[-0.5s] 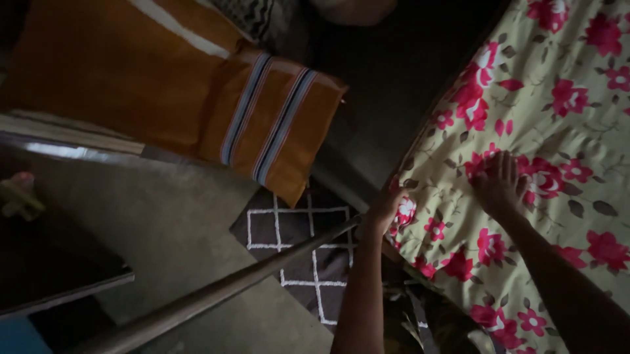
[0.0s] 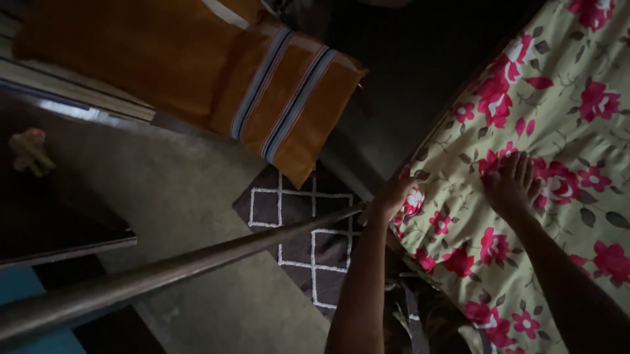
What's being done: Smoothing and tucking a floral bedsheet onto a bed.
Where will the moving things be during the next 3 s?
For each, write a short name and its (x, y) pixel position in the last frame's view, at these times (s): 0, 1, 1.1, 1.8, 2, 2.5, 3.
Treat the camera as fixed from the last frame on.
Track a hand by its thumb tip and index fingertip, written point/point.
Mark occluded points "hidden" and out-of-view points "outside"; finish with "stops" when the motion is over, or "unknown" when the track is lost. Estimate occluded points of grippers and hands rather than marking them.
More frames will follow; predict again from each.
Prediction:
floral bedsheet: (556, 182) (518, 191) (518, 188) (620, 218) (617, 219) (621, 229) outside
left hand: (417, 178)/(415, 161) (416, 167)/(408, 149) (419, 164)/(408, 146) (427, 175)/(419, 165) (425, 174)/(419, 163) (424, 175)/(420, 159) (430, 174)/(417, 167)
right hand: (489, 171)/(520, 151) (475, 160)/(514, 139) (481, 162)/(516, 138) (483, 196)/(503, 175) (485, 193)/(507, 172) (487, 194)/(508, 175) (490, 194)/(513, 175)

